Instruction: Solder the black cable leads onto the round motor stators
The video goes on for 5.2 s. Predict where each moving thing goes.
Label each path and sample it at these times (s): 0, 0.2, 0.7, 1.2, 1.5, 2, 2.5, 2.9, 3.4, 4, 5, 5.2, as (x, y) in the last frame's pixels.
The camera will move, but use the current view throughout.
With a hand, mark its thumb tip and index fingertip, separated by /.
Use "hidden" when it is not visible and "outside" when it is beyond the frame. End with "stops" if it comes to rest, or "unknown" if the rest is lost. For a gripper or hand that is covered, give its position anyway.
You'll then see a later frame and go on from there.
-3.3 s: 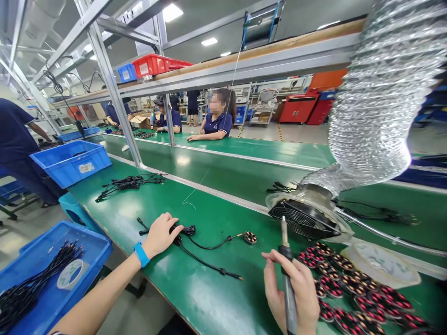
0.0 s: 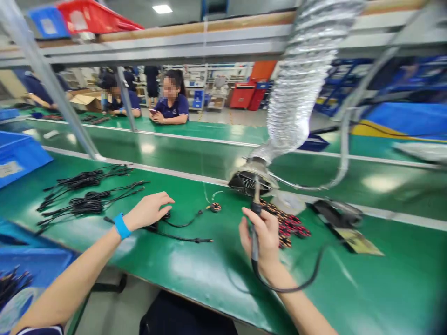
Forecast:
grey soldering iron: (256, 223) (277, 237) (284, 248) (273, 248) (261, 243) (250, 233) (238, 222) stops
round red motor stator: hidden hidden (270, 242) (265, 242) (252, 239) (241, 231) (229, 219) stops
thin silver solder wire: (205, 186) (205, 186) (208, 170) (210, 170) (215, 170) (212, 175) (204, 187) (209, 188) stops
left hand: (170, 205)/(174, 203) (205, 197)/(206, 193) (218, 189)/(214, 195) (215, 190)/(216, 193) (220, 187)/(216, 194) (221, 205)/(219, 202) (223, 218)/(222, 217) (224, 215)/(220, 220) (225, 220)/(218, 225) (219, 218)/(221, 220) (227, 224)/(222, 227) (223, 217)/(219, 220)
right hand: (248, 220)/(244, 210) (267, 231)/(261, 218) (274, 246)/(271, 231) (269, 252)/(260, 233) (257, 247)/(250, 228) (242, 237)/(239, 217) (227, 225)/(227, 209) stops

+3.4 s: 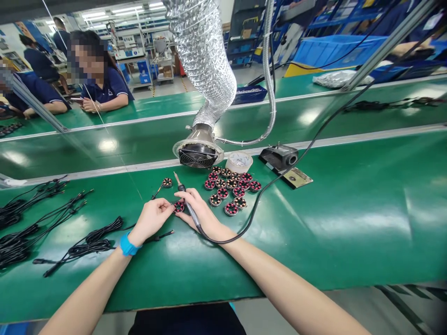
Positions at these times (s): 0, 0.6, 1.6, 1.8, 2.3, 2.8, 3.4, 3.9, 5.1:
left hand: (176, 207)/(172, 214) (168, 209)/(173, 209) (177, 212)/(174, 217) (171, 206)/(169, 211) (175, 204)/(173, 211) (174, 198)/(172, 207) (171, 211)/(167, 220) (169, 215)/(167, 219) (175, 219)/(176, 222)
right hand: (179, 213)/(174, 196) (180, 214)/(175, 195) (179, 214)/(175, 197) (180, 214)/(175, 196) (180, 214)/(174, 196) (179, 214)/(174, 197) (181, 213)/(176, 196) (179, 214)/(175, 196) (173, 215)/(169, 203)

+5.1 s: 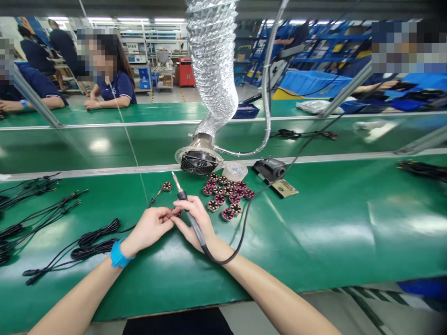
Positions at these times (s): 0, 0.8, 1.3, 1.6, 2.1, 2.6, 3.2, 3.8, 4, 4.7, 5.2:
grey soldering iron: (189, 212) (194, 207) (190, 214) (198, 208) (207, 213) (206, 214) (208, 214) (196, 212) (184, 207) (183, 209) (213, 217)
thin silver solder wire: (144, 188) (149, 186) (139, 190) stops
left hand: (177, 221)/(176, 225) (180, 220)/(176, 226) (177, 216)/(173, 223) (170, 212)/(168, 217) stops
right hand: (175, 217)/(174, 205) (179, 215)/(179, 201) (180, 215)/(174, 208) (188, 205)/(183, 197) (192, 207)/(185, 210) (189, 209)/(182, 212) (192, 208)/(185, 210) (184, 207)/(177, 202) (177, 209)/(170, 197) (176, 211)/(169, 200) (196, 208)/(189, 212)

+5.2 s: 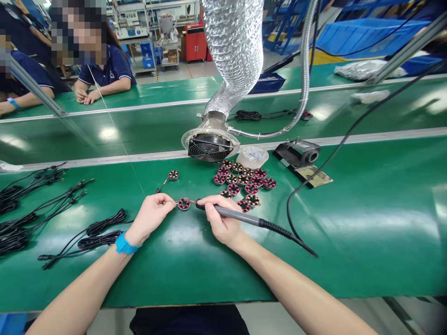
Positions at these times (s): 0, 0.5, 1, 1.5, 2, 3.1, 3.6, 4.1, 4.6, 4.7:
grey soldering iron: (227, 212) (221, 216) (223, 215) (223, 215) (223, 215) (193, 203) (202, 206) (228, 224) (223, 224) (223, 223)
right hand: (206, 202)/(198, 205) (202, 207)/(194, 212) (204, 207)/(195, 212) (204, 206)/(196, 211) (204, 205)/(195, 208) (186, 204)/(177, 193) (192, 202)/(184, 193) (206, 215)/(199, 221) (202, 216)/(196, 222) (201, 216)/(195, 222)

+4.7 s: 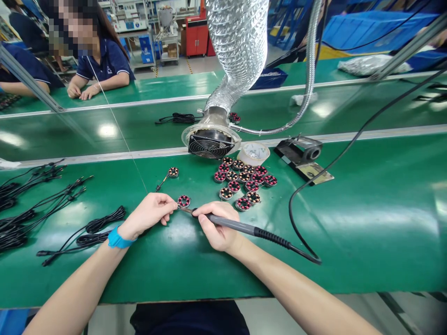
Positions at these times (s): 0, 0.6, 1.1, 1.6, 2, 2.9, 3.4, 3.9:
grey soldering iron: (223, 221) (227, 219) (224, 219) (227, 220) (221, 212) (193, 200) (199, 198) (199, 198)
right hand: (201, 213)/(195, 219) (205, 211)/(198, 216) (202, 212)/(196, 217) (205, 211)/(198, 216) (203, 202)/(195, 204) (185, 208)/(179, 186) (189, 204)/(184, 187) (188, 206)/(185, 188)

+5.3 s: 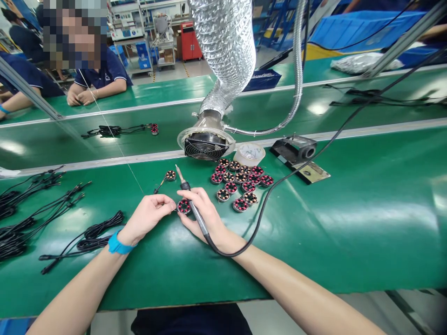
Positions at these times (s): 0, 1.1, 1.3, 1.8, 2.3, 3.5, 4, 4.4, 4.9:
grey soldering iron: (192, 203) (193, 199) (193, 199) (192, 199) (191, 200) (191, 199) (188, 206) (190, 204) (208, 202)
left hand: (177, 206)/(175, 210) (177, 209)/(174, 211) (181, 209)/(176, 213) (179, 203)/(173, 208) (181, 204)/(176, 211) (175, 196)/(173, 209) (182, 209)/(178, 217) (176, 195)/(172, 210) (189, 208)/(184, 196)
right hand: (183, 212)/(177, 193) (186, 209)/(181, 189) (185, 209)/(180, 190) (185, 211)/(179, 191) (184, 211)/(178, 191) (183, 209)/(177, 190) (186, 208)/(174, 198) (189, 206)/(175, 194) (202, 196)/(193, 185)

